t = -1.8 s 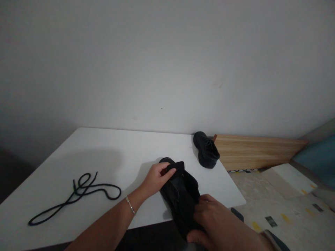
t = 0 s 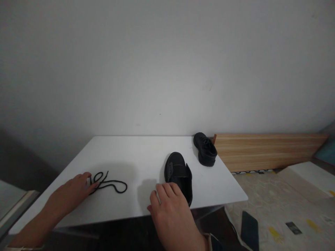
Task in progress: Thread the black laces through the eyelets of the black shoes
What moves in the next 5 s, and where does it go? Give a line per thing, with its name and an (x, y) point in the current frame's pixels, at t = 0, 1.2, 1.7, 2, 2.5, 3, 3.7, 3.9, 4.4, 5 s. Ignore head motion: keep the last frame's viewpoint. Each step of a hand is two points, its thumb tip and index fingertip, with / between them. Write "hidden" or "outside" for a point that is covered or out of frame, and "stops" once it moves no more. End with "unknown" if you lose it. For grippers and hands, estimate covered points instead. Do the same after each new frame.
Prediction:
black shoelace: (102, 184) (138, 200) (167, 191) (187, 186) (173, 157) (167, 160) (175, 157) stops
right hand: (150, 205)/(152, 199) (155, 222)/(150, 220) (242, 217)/(234, 215) unknown

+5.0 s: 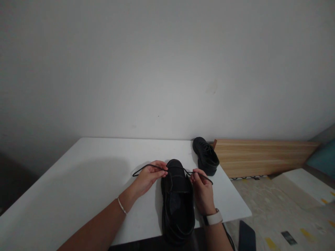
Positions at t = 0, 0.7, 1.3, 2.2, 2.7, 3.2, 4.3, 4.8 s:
left hand: (166, 172)/(166, 166) (167, 175)/(166, 172) (168, 176)/(165, 175) (168, 177)/(166, 176) (168, 177)/(166, 177) (168, 177)/(167, 176) (167, 177)/(166, 177) (160, 197)/(162, 193)
right hand: (194, 173)/(193, 171) (194, 173)/(193, 174) (192, 173)/(192, 174) (190, 175)/(191, 177) (191, 177)/(192, 177) (188, 177)/(190, 176) (189, 177)/(188, 178) (194, 195)/(188, 192)

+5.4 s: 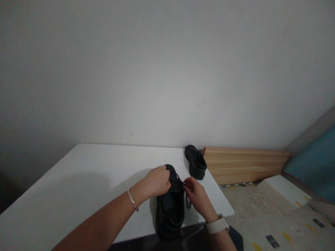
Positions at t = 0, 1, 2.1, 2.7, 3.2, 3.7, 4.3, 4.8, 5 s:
black leather shoe: (170, 203) (170, 206) (172, 210) (172, 210) (172, 210) (171, 208) (171, 205) stops
black shoelace: (180, 180) (174, 170) (164, 165) (177, 167) (181, 166) (189, 175) (193, 180) (196, 178) (212, 174)
left hand: (168, 181)/(168, 182) (171, 176)/(172, 174) (161, 171)/(160, 170) (167, 156)/(167, 155) (179, 160)/(178, 157) (171, 176)/(170, 170) (176, 190)/(173, 175) stops
right hand: (184, 185)/(183, 183) (175, 174)/(173, 176) (174, 171)/(175, 170) (185, 166)/(184, 166) (190, 167)/(190, 166) (211, 159)/(213, 159) (217, 159)/(225, 160) (234, 154)/(250, 159) (241, 158)/(262, 162)

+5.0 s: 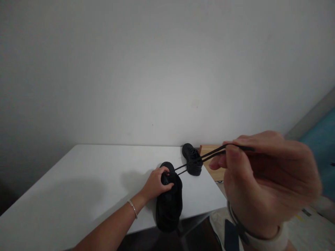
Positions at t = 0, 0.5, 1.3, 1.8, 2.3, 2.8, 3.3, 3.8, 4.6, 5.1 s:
black shoelace: (202, 158) (203, 159) (217, 160) (201, 174) (176, 175) (172, 173) (172, 175) (172, 175) (175, 176) (173, 175)
left hand: (172, 185)/(171, 173) (172, 181)/(171, 171) (213, 173)/(212, 176) (165, 139)/(168, 143) (118, 142)/(120, 146) (133, 154)/(131, 154) (160, 176)/(161, 180) (161, 177)/(162, 179) (167, 178)/(168, 175) (164, 177)/(169, 178)
right hand: (224, 145)/(237, 145) (231, 144)/(245, 148) (227, 154)/(238, 155) (258, 153)/(259, 154) (245, 169)/(248, 170) (216, 173)/(215, 172) (183, 179)/(181, 181) (184, 181)/(181, 182) (180, 179)/(178, 175) (180, 179)/(174, 180)

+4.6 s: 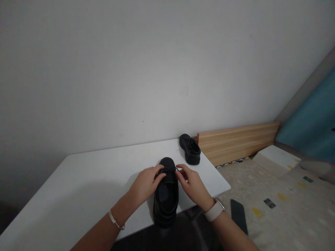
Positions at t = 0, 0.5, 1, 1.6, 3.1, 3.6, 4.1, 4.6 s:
black shoelace: (171, 170) (169, 169) (168, 172) (169, 172) (166, 172) (172, 174) (173, 178) (166, 170)
left hand: (162, 174)/(164, 170) (159, 173)/(165, 173) (139, 138)/(134, 140) (159, 175)/(155, 185) (160, 179)/(162, 191) (177, 187)/(179, 199) (169, 172)/(176, 184) (132, 154)/(131, 145)
right hand: (176, 172)/(174, 168) (176, 172)/(171, 174) (215, 141)/(217, 142) (175, 179)/(180, 184) (179, 178)/(183, 189) (175, 175)/(180, 193) (174, 169)/(172, 170) (216, 153)/(212, 153)

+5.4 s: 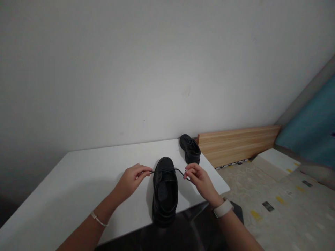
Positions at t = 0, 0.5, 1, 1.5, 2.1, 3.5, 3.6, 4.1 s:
left hand: (149, 172)/(152, 171) (153, 176)/(156, 179) (157, 175)/(159, 178) (156, 175)/(161, 178) (160, 178)/(164, 178) (161, 181)/(158, 192) (161, 180)/(158, 193) (164, 180)/(156, 196)
right hand: (186, 170)/(186, 170) (178, 173)/(176, 173) (178, 173)/(177, 174) (178, 174)/(177, 176) (178, 175)/(173, 170) (177, 180)/(181, 190) stops

